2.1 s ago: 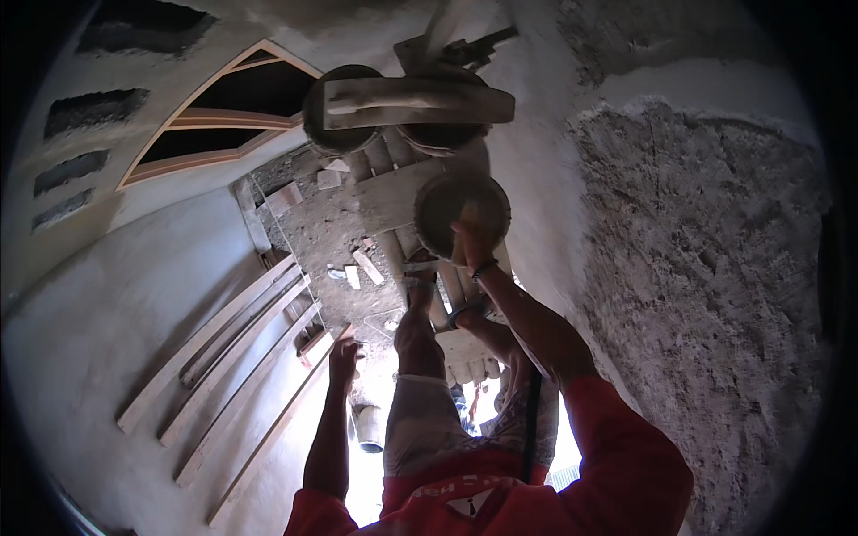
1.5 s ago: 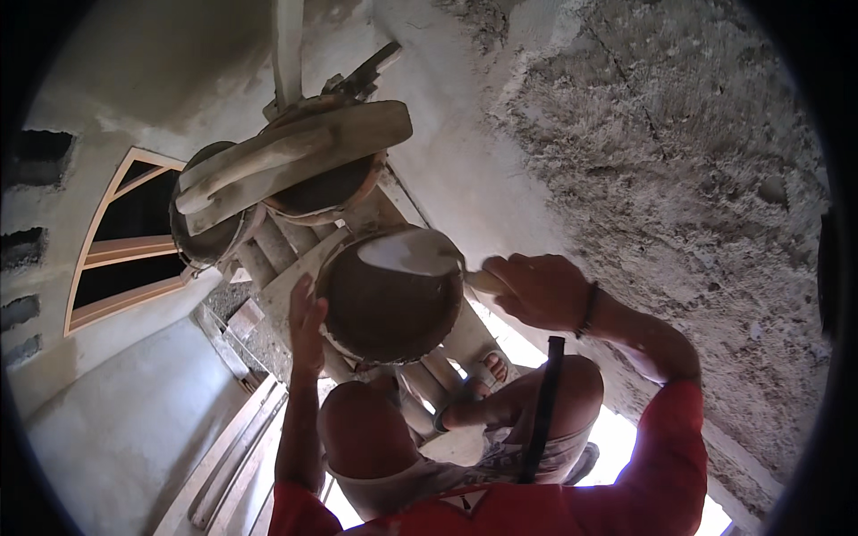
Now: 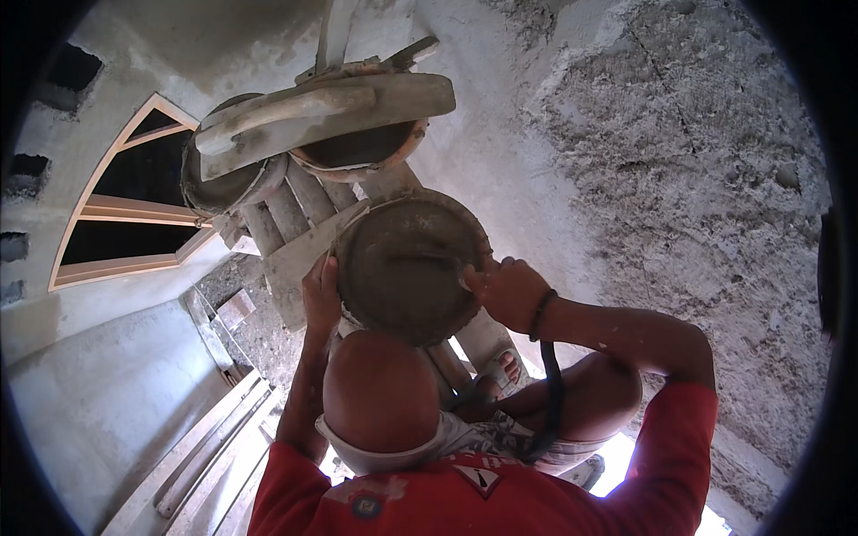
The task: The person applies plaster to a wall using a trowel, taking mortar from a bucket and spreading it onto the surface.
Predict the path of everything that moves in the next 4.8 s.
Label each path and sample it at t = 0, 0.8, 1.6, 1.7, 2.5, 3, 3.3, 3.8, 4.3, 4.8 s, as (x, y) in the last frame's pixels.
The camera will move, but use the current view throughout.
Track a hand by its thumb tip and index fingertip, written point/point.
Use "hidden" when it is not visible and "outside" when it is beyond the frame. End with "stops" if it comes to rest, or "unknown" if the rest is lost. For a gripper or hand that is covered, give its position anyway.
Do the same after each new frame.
metal trowel with wooden handle: (437, 267) (443, 273) (444, 265) (445, 269) (540, 274) (449, 273) (448, 281) (449, 268) (460, 246) (644, 114)
right hand: (488, 288)/(484, 276) (485, 293)/(481, 280) (487, 303)/(477, 278) (486, 301)/(479, 282) (589, 288)/(587, 270) (481, 289)/(480, 270) (502, 294)/(501, 273) (500, 289)/(501, 265) (528, 278)/(533, 245) (651, 165)/(652, 156)

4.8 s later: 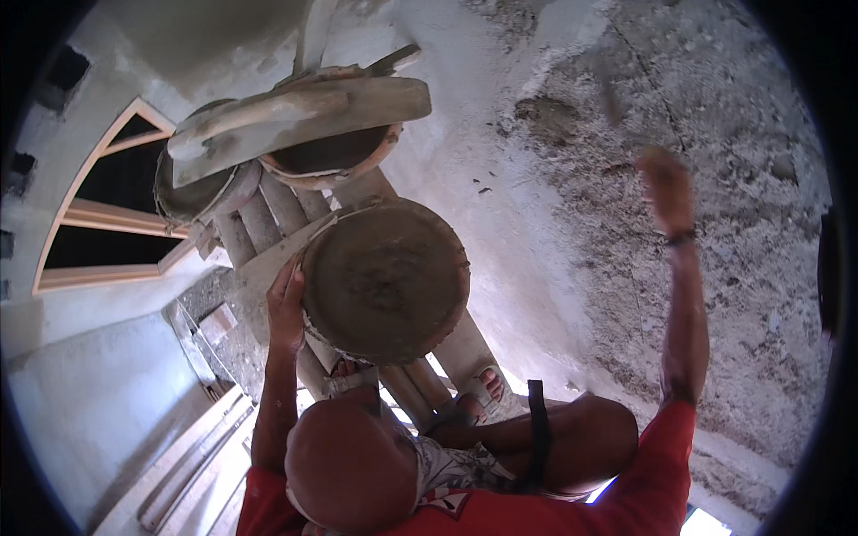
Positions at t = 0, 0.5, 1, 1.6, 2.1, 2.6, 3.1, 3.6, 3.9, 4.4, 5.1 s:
metal trowel with wooden handle: (615, 113) (482, 251) (411, 290) (419, 257) (506, 148) (529, 199) (481, 156) (490, 131) (513, 95) (479, 248) (476, 262)
right hand: (625, 164)/(626, 156) (543, 284)/(537, 256) (456, 304)/(449, 279) (478, 292)/(482, 265) (585, 185)/(579, 176) (578, 233)/(582, 216) (490, 178)/(498, 173) (501, 155)/(507, 152) (525, 130)/(533, 118) (555, 256)/(544, 230) (530, 277)/(509, 260)

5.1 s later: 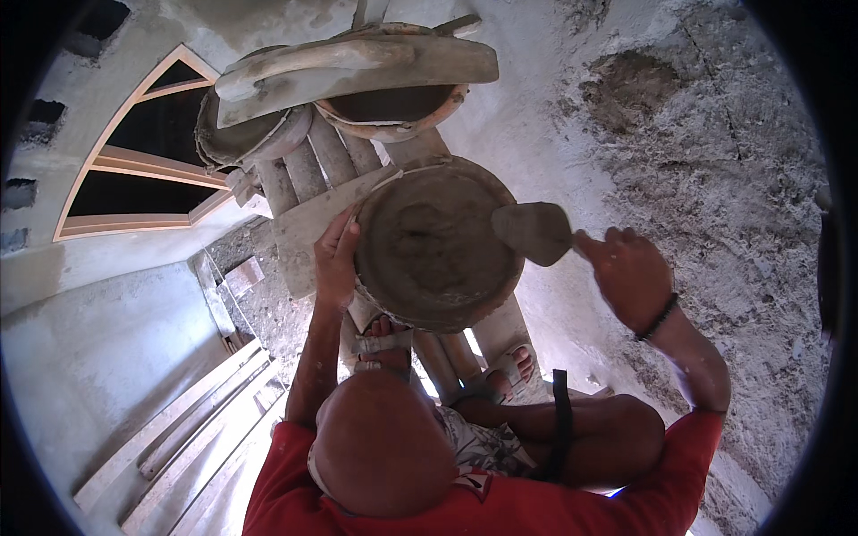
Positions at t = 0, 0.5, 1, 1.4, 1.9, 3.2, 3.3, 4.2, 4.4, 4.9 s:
metal trowel with wooden handle: (547, 234) (478, 257) (491, 233) (584, 180) (665, 195) (722, 109) (668, 102) (544, 217) (516, 228) (475, 254)
right hand: (598, 261)/(580, 238) (536, 279)/(524, 257) (562, 266)/(558, 239) (668, 232)/(658, 212) (684, 216)/(687, 214) (728, 176)/(739, 154) (719, 202)/(729, 167) (600, 252)/(588, 236) (556, 255)/(550, 238) (519, 283)/(515, 257)

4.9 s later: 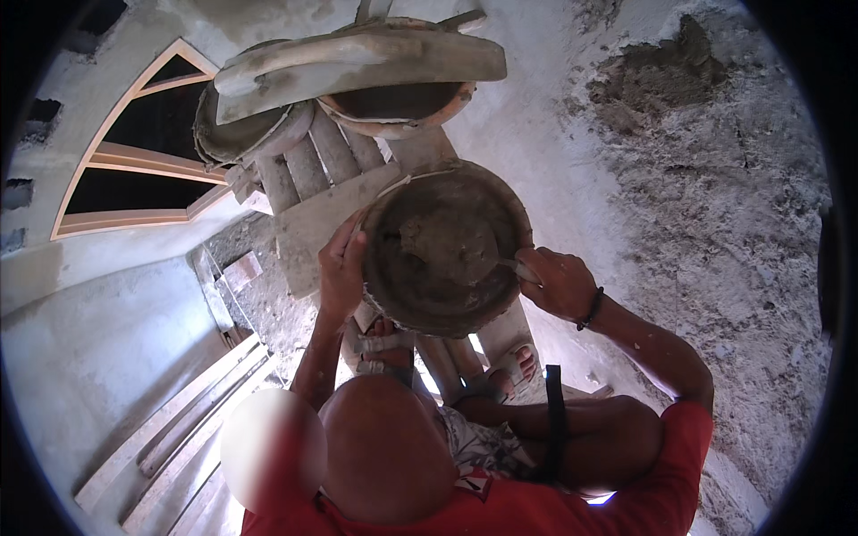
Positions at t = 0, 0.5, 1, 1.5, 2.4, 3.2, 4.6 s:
metal trowel with wooden handle: (480, 255) (492, 242) (673, 184) (548, 237) (497, 250) (678, 182) (488, 258)
right hand: (524, 285)/(520, 258) (548, 287)/(548, 251) (681, 223)/(681, 212) (604, 274)/(596, 250) (540, 285)/(540, 261) (710, 239)/(707, 229) (535, 288)/(537, 261)

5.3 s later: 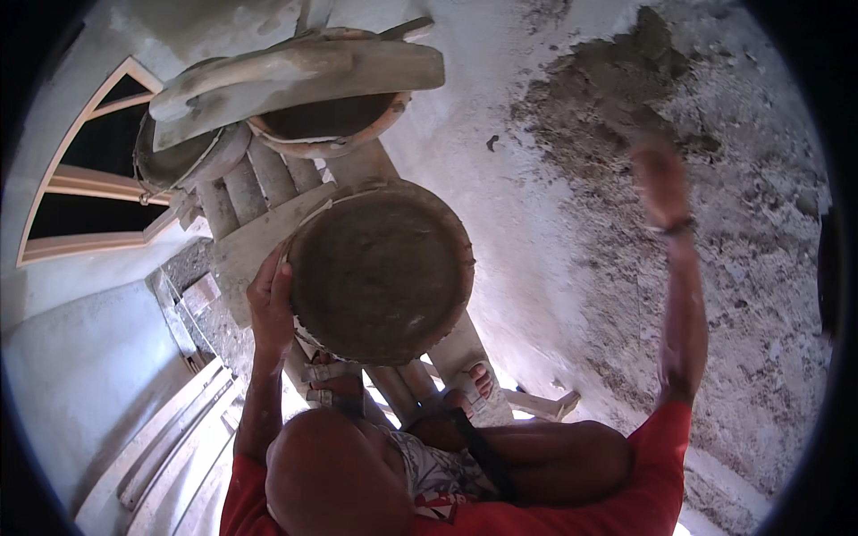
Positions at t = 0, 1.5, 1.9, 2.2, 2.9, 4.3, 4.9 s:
metal trowel with wooden handle: (630, 123) (427, 315) (433, 296) (428, 285) (603, 232) (436, 287) (544, 289)
round bucket of mortar: (379, 272) (405, 277) (385, 276) (384, 272) (390, 271) (384, 273) (364, 285)
left hand: (291, 259)/(295, 238) (323, 274)/(321, 245) (296, 269)/(300, 245) (289, 266)/(291, 242) (287, 261)/(293, 236) (293, 270)/(293, 248) (277, 268)/(284, 244)
right hand: (644, 159)/(645, 146) (471, 336)/(466, 307) (482, 325)/(480, 302) (481, 327)/(481, 299) (646, 296)/(638, 286) (483, 321)/(482, 296) (652, 383)/(667, 303)

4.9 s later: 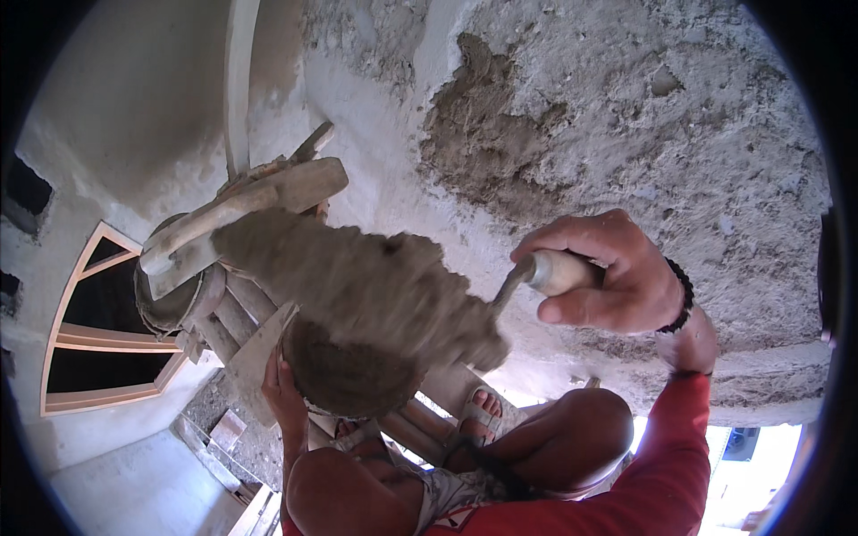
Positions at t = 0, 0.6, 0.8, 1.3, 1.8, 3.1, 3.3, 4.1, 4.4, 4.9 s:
metal trowel with wooden handle: (416, 292) (498, 245) (440, 293) (407, 362) (414, 337) (485, 256) (476, 247) (570, 197) (609, 186) (409, 304)
round bucket of mortar: (354, 356) (367, 341) (371, 341) (377, 341) (367, 342) (364, 341) (361, 343) (361, 342) (360, 342) (352, 352)
left hand: (283, 362)/(283, 343) (293, 359)/(291, 342) (303, 356)/(299, 340) (319, 357)/(310, 337) (295, 359)/(292, 345) (287, 361)/(285, 343) stops
right hand: (538, 319)/(521, 260) (565, 282)/(560, 258) (503, 300)/(486, 286) (452, 366)/(438, 347) (467, 352)/(458, 332) (514, 283)/(517, 271) (502, 274)/(507, 263) (606, 238)/(607, 223) (642, 232)/(647, 212) (546, 302)/(527, 244)

